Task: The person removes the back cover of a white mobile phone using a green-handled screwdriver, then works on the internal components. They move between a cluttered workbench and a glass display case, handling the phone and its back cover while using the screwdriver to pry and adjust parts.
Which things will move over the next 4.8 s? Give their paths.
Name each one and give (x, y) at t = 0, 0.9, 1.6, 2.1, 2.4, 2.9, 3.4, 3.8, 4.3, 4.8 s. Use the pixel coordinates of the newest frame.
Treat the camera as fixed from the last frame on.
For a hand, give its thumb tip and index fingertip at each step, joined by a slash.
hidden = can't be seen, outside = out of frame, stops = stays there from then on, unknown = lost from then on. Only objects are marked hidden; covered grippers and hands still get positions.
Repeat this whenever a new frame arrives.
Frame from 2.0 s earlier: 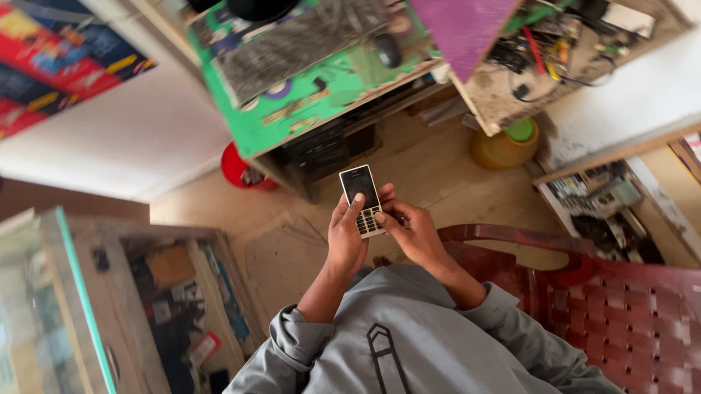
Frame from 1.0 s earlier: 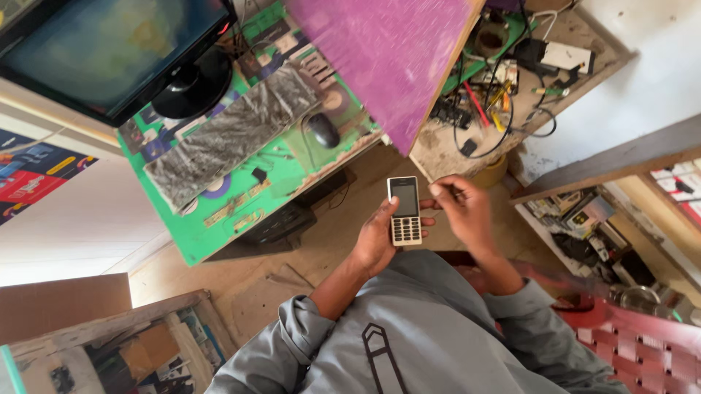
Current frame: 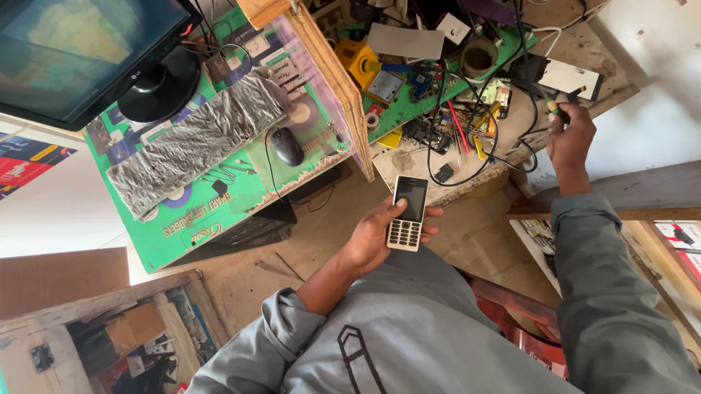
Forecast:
white keypad mobile phone: (407, 213) (341, 238) outside outside outside outside outside outside outside outside
green screwdriver with tan band: (555, 109) (380, 220) (119, 390) outside outside outside outside outside outside outside
left hand: (402, 198)/(421, 197) (349, 232)/(355, 225) outside outside outside outside outside outside outside outside
right hand: (553, 115)/(557, 103) (368, 223)/(362, 214) outside outside outside outside outside outside outside outside

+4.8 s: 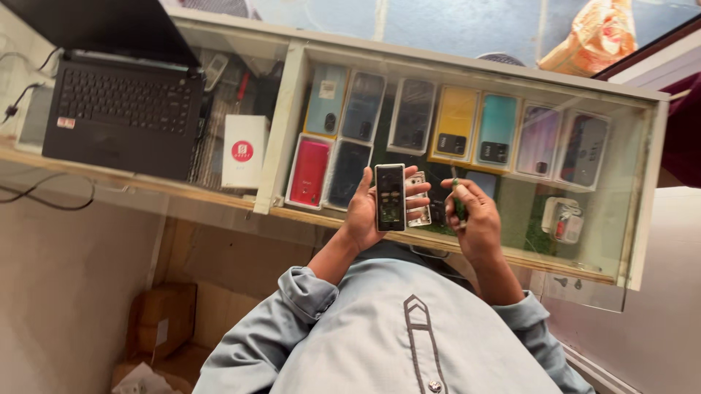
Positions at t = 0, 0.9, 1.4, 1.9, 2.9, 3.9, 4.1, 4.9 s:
white keypad mobile phone: (390, 197) (394, 210) (390, 205) (391, 208) (395, 219) (404, 222) (403, 222) (394, 209)
green screwdriver with tan band: (458, 199) (450, 195) (445, 197) (441, 201) (456, 207) (455, 202) (457, 203) (447, 205)
left hand: (363, 165)/(415, 166) (381, 177)/(424, 179) (372, 173)/(416, 169) (368, 173)/(414, 170) (367, 179)/(428, 182) (381, 182)/(437, 183) (379, 179)/(437, 182) (363, 173)/(416, 170)
right hand: (460, 189)/(447, 185) (466, 189)/(454, 182) (442, 200)/(444, 191) (443, 204)/(446, 195) (472, 219)/(465, 199) (472, 217)/(467, 204) (474, 216)/(470, 205) (462, 213)/(460, 199)

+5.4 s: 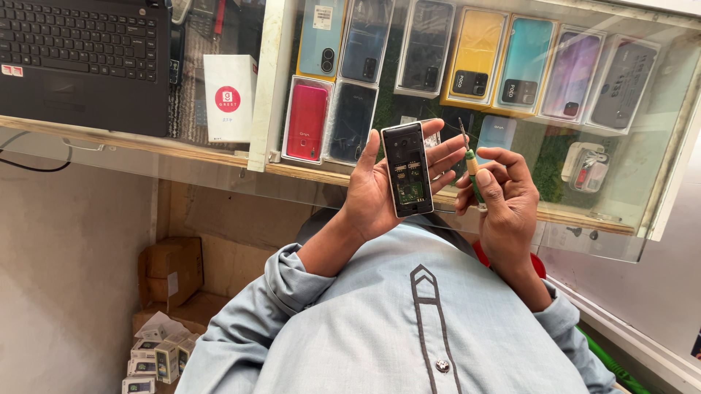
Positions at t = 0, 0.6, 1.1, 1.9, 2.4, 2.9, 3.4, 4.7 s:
white keypad mobile phone: (407, 171) (393, 164) (397, 155) (405, 148) (411, 147) (423, 159) (423, 166) outside
white phone back cover: (432, 141) (432, 141) (432, 141) (432, 141) (440, 156) (449, 155) (453, 185) outside
green screwdriver with tan band: (472, 167) (459, 155) (448, 150) (443, 155) stops
left hand: (369, 127)/(438, 121) (376, 133)/(409, 136) (410, 149)/(380, 118) (405, 167)/(386, 136) (424, 173)/(401, 130) (425, 157)/(415, 144) (432, 166)/(430, 160) outside
right hand: (484, 172)/(480, 153) (462, 160)/(469, 142) (447, 158)/(459, 138) (457, 161)/(464, 148) (435, 164)/(456, 141) (442, 152)/(455, 149) (443, 179)/(450, 174) outside

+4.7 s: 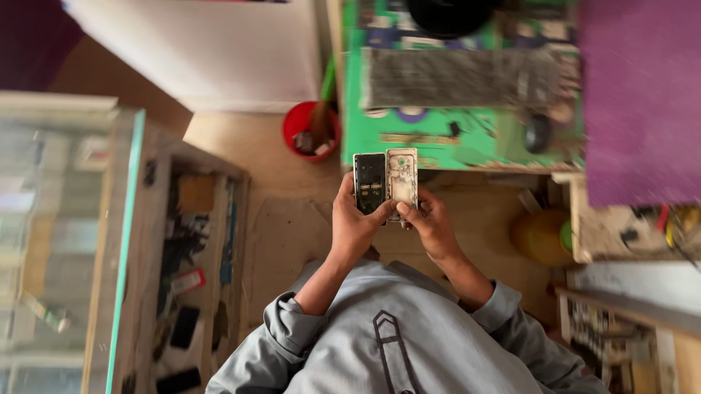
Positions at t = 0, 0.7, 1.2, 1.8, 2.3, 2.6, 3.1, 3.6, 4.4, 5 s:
white keypad mobile phone: (370, 184) (547, 226) (647, 260) (639, 267) (642, 253) (637, 240) (616, 233) (619, 234) stops
white phone back cover: (402, 184) (557, 250) (657, 284) (648, 290) (650, 274) (646, 258) (626, 248) stops
left hand: (397, 200)/(378, 177) (553, 253)/(544, 227) (654, 288)/(647, 258) (647, 294)/(632, 267) (650, 277)/(638, 249) (645, 260)/(634, 234) (621, 251)/(612, 228) (623, 251)/(621, 229) (626, 251)/(624, 229) (631, 251)/(628, 229)
right hand: (402, 205)/(396, 198) (574, 266)/(549, 244) outside/(663, 266) (567, 314)/(580, 313) (582, 329)/(584, 325) (603, 323)/(605, 320) (604, 319)/(604, 318) outside outside outside

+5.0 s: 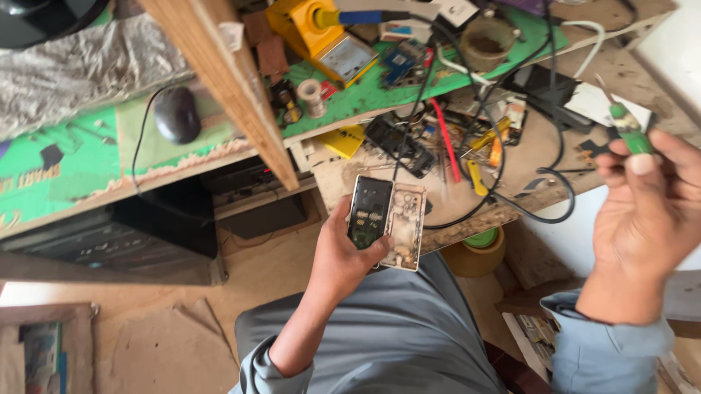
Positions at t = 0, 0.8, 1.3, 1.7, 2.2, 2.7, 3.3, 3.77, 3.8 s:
white keypad mobile phone: (369, 213) (335, 220) (294, 259) (291, 281) (295, 284) (309, 277) (338, 249) (345, 232) (345, 233)
white phone back cover: (405, 227) (373, 213) stops
green screwdriver with white end cap: (628, 127) (455, 206) (375, 238) (386, 219) (369, 246) (379, 243) (402, 227) (406, 210) (407, 209)
left hand: (393, 238)/(379, 203) (350, 236)/(334, 217) (272, 252)/(291, 212) (250, 249)/(298, 230) (258, 263)/(313, 240) (274, 257)/(326, 230) (324, 233)/(357, 218) (333, 203)/(367, 201) (332, 202)/(367, 201)
right hand: (637, 166)/(650, 156) (486, 212)/(482, 211) (400, 229)/(386, 224) (409, 212)/(397, 214) (364, 245)/(371, 231) (376, 243)/(381, 227) (401, 225)/(412, 221) (407, 210)/(407, 198) (409, 207)/(404, 199)

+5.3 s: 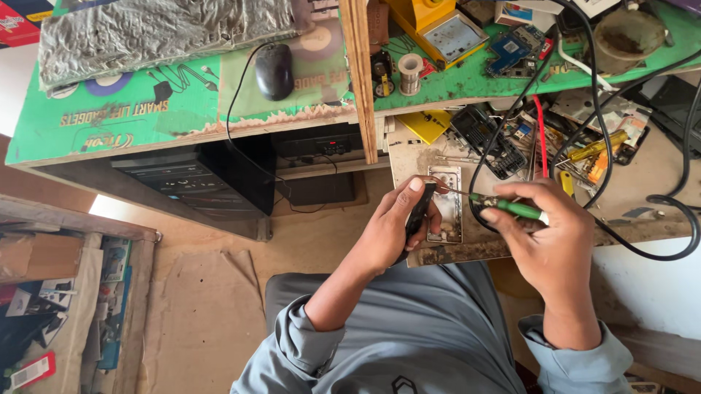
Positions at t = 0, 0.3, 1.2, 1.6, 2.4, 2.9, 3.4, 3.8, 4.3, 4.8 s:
white keypad mobile phone: (417, 213) (418, 216) (370, 208) (388, 230) (403, 231) (409, 226) (415, 225) (420, 222) (428, 214) (434, 211)
green screwdriver with white end cap: (499, 204) (499, 204) (517, 207) (488, 214) (474, 226) (479, 228) (485, 230) (483, 225) (492, 225) (498, 222)
left hand: (414, 180)/(445, 193) (416, 182)/(447, 193) (358, 165)/(395, 167) (377, 184)/(419, 183) (396, 191)/(433, 189) (424, 226)/(435, 197) (432, 213)/(436, 199) (433, 215)/(436, 201) (438, 213)/(442, 196) (443, 213)/(445, 192)
right hand: (491, 212)/(503, 194) (498, 207)/(498, 190) (530, 207)/(528, 192) (485, 218)/(490, 202) (471, 227)/(472, 211) (471, 231)/(477, 217) (473, 228)/(487, 219) (483, 217)/(488, 221) (506, 221)/(500, 210) (501, 221)/(508, 210)

